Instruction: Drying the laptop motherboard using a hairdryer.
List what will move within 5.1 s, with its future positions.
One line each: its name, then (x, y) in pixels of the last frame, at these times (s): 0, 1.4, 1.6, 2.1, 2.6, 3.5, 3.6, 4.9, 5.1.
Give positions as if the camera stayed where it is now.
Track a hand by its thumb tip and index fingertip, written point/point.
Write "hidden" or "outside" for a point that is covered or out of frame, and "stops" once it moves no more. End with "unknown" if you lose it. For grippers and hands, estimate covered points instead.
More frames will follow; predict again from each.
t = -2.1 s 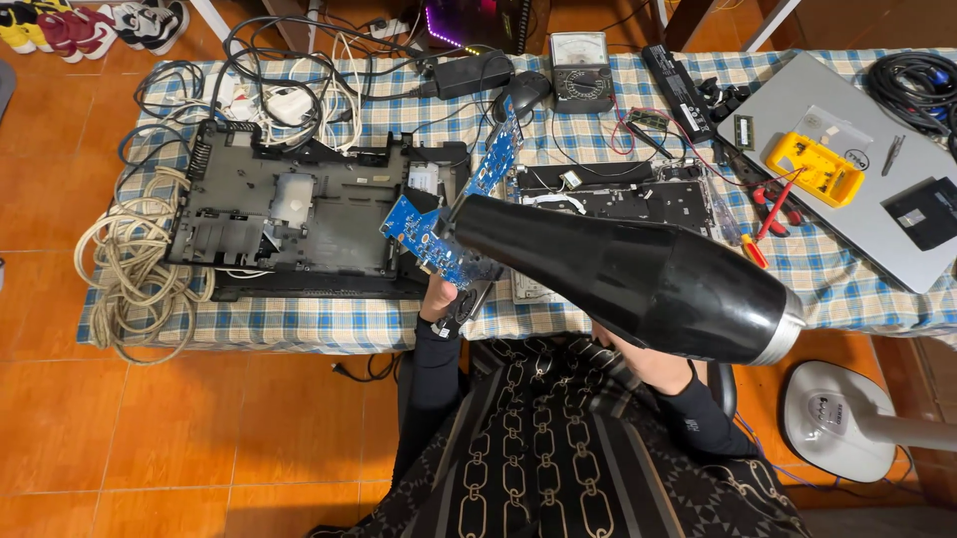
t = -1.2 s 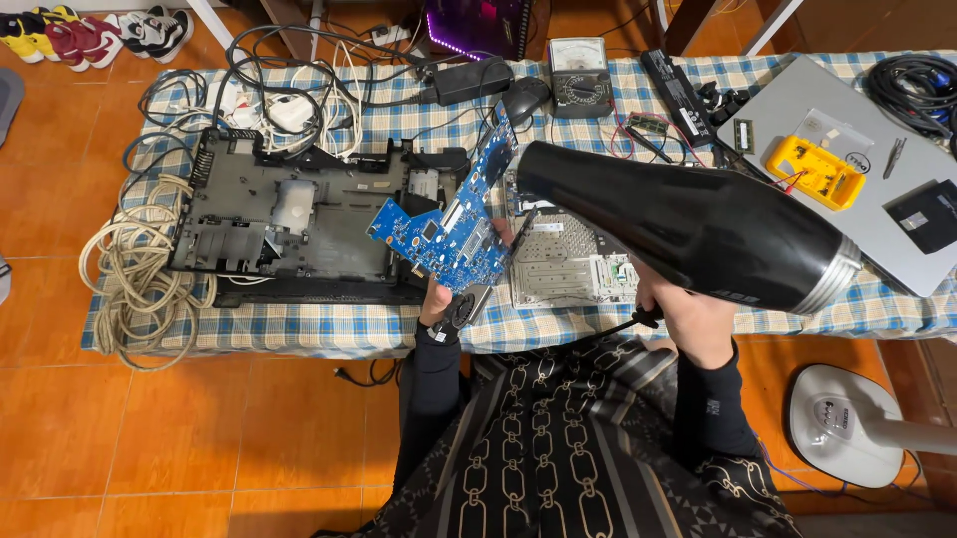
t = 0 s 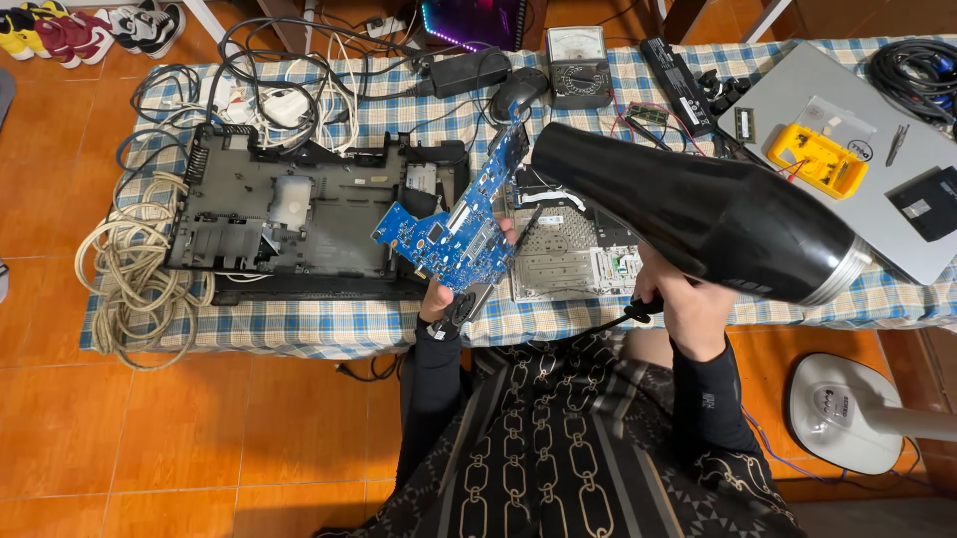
blue laptop motherboard: (462, 236) (462, 239) (462, 240) (464, 241) (459, 237) (457, 226) (457, 226) (441, 230) (444, 230)
black hairdryer: (706, 218) (703, 225) (704, 226) (715, 220) (701, 222) (670, 218) (668, 215) (659, 212) (657, 213)
left hand: (449, 292)/(481, 218) (451, 294)/(485, 217) (451, 293)/(485, 217) (452, 295)/(487, 219) (449, 288)/(487, 215) (429, 265)/(492, 207) (428, 264)/(493, 207) (407, 267)/(458, 205) (410, 268)/(461, 205)
right hand: (647, 252)/(647, 251) (645, 259)/(645, 259) (645, 260)/(645, 258) (653, 252)/(653, 249) (642, 258)/(643, 256) (625, 258)/(626, 251) (625, 254)/(625, 251) (619, 257)/(617, 258) (619, 258)/(618, 258)

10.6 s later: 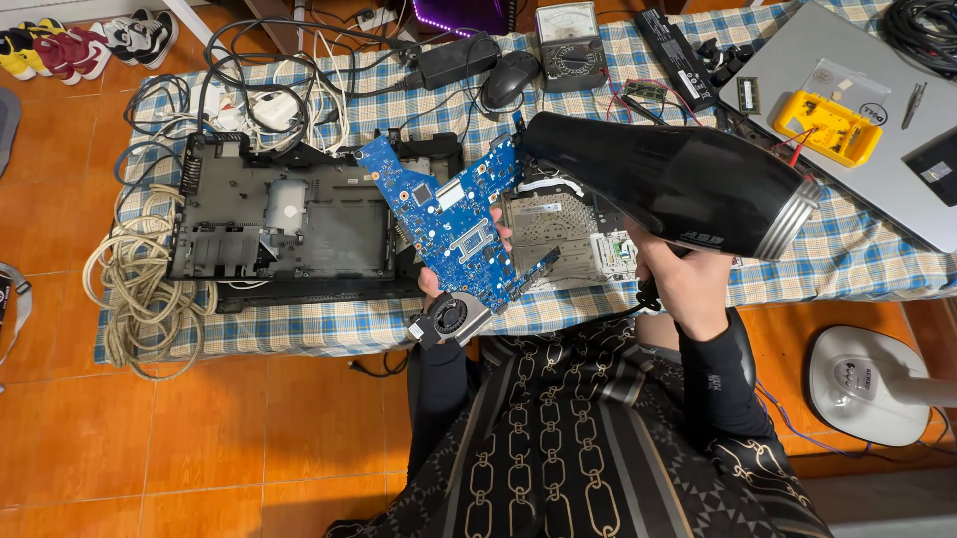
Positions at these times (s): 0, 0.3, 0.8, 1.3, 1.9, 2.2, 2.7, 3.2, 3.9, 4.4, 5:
blue laptop motherboard: (456, 233) (462, 235) (449, 226) (446, 218) (458, 222) (454, 221) (460, 217) (465, 214) (471, 217) (471, 215) (465, 210)
black hairdryer: (677, 185) (688, 183) (682, 192) (687, 195) (713, 206) (726, 198) (722, 173) (744, 167) (723, 173) (752, 170) (747, 173)
left hand: (425, 268)/(476, 203) (428, 267)/(482, 204) (422, 264)/(469, 196) (418, 260)/(475, 193) (428, 259)/(486, 196) (417, 258)/(478, 197) (424, 249)/(496, 194) (437, 254)/(501, 193) (444, 259)/(509, 196) (443, 255)/(507, 194) (439, 250)/(497, 186)
right hand: (635, 227)/(635, 232) (641, 226)/(642, 232) (646, 235)/(650, 230) (649, 242)/(642, 229) (665, 245)/(663, 244) (671, 235)/(671, 237) (665, 218)/(672, 214) (679, 212)/(683, 211) (670, 220)/(673, 228) (685, 214)/(691, 216) (684, 217)/(685, 219)

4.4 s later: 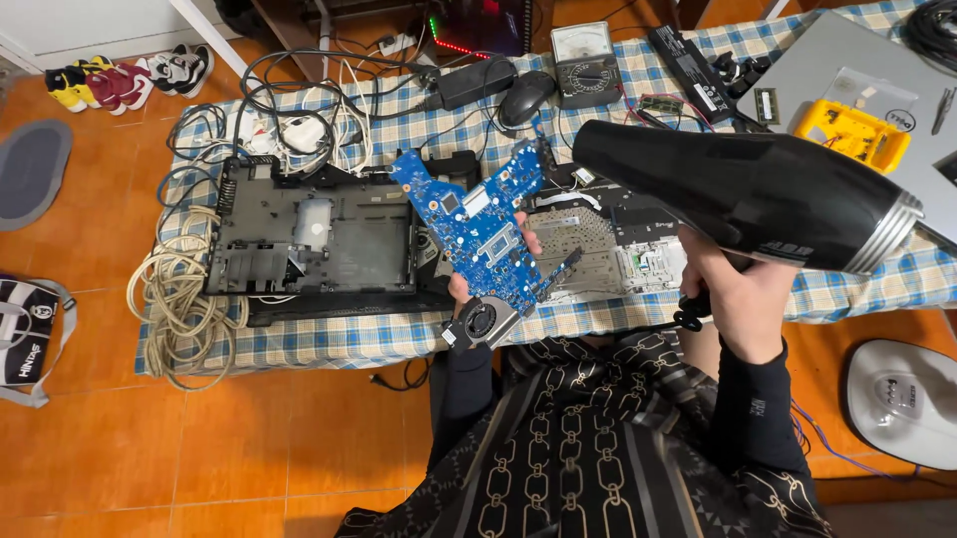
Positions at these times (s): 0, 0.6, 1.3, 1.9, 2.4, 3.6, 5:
black hairdryer: (751, 196) (747, 198) (747, 202) (735, 203) (741, 199) (742, 200) (724, 213)
right hand: (688, 238)/(694, 239) (687, 241)/(688, 242) (687, 243)/(692, 249) (679, 244)/(681, 249) (682, 241)/(685, 253) (683, 242)/(685, 251) (670, 256)/(672, 263)

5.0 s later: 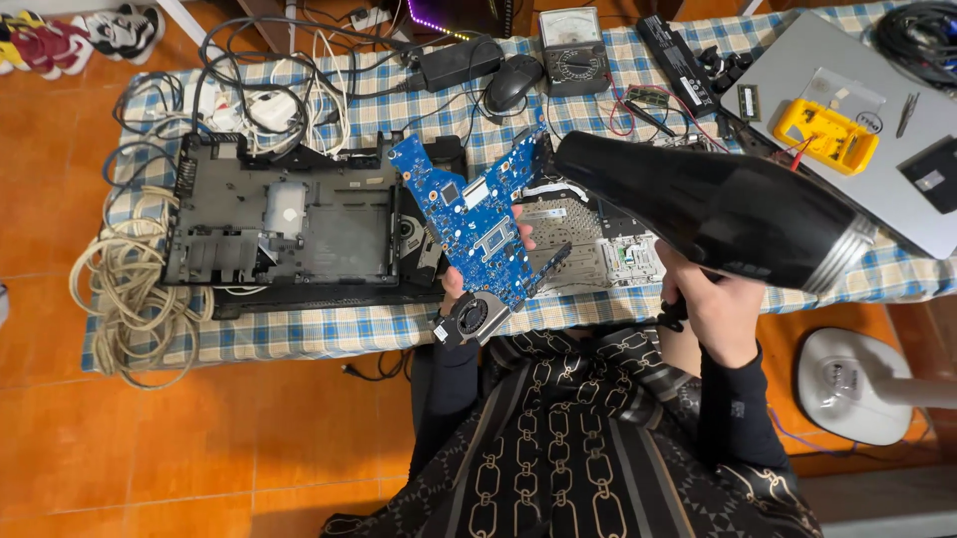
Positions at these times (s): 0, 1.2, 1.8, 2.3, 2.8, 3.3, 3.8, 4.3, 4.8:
blue laptop motherboard: (481, 230) (463, 226) (485, 229) (479, 241) (476, 241) (490, 250) (489, 242) (492, 243) (499, 244)
black hairdryer: (718, 211) (706, 170) (714, 203) (700, 230) (690, 243) (702, 255) (693, 265) (700, 260) (692, 266)
left hand: (452, 269)/(503, 204) (444, 269)/(492, 200) (461, 265)/(505, 201) (453, 281)/(501, 212) (448, 280)/(506, 216) (455, 286)/(511, 218) (458, 280)/(521, 219) (461, 278)/(523, 219) (469, 280)/(528, 225)
right hand: (664, 252)/(665, 259) (650, 213)/(653, 222) (660, 244)/(664, 244) (653, 267)/(657, 269) (645, 283)/(646, 275) (655, 293)/(656, 288) (647, 302)/(646, 290) (649, 296)/(649, 292) (643, 305)/(640, 289)

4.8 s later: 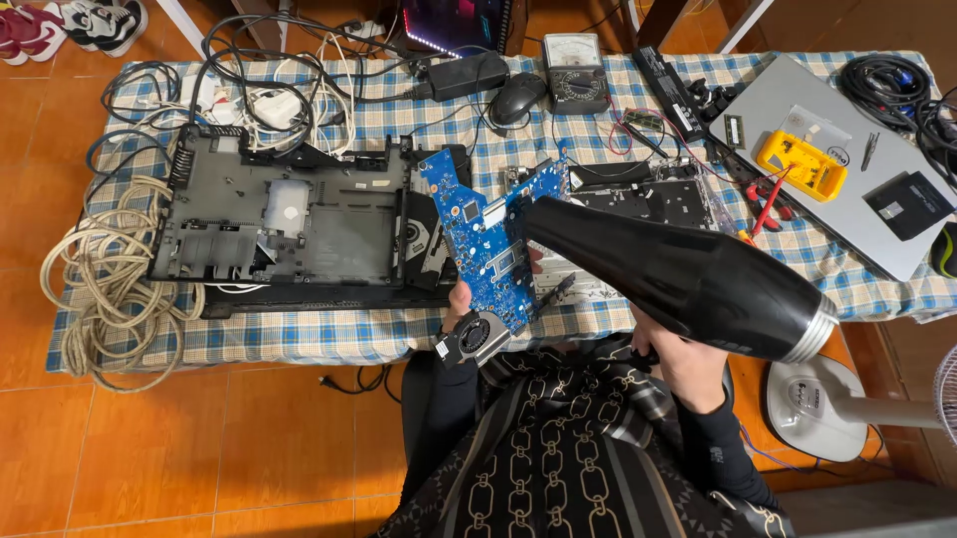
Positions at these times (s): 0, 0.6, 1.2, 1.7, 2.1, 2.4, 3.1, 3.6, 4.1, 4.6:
blue laptop motherboard: (493, 251) (503, 265) (505, 267) (499, 266) (491, 262) (490, 255) stops
black hairdryer: (683, 278) (678, 296) (682, 300) (672, 306) (664, 285) (654, 286) (653, 291) (651, 291) (651, 291) (652, 270)
left hand: (462, 285)/(521, 234) (471, 295)/(521, 247) (482, 305)/(527, 255) (475, 306)/(521, 251) (464, 322)/(501, 266) (445, 352)/(477, 298) (432, 360)/(461, 303) (463, 289)/(482, 240) stops
right hand: (635, 314)/(633, 299) (636, 331)/(627, 310) (638, 329)/(619, 306) (625, 336)/(615, 332) (621, 325)/(619, 328) (613, 315)/(607, 319) (611, 321)/(604, 315) (607, 318)/(604, 327) (608, 324)/(605, 330) (609, 302)/(608, 316)

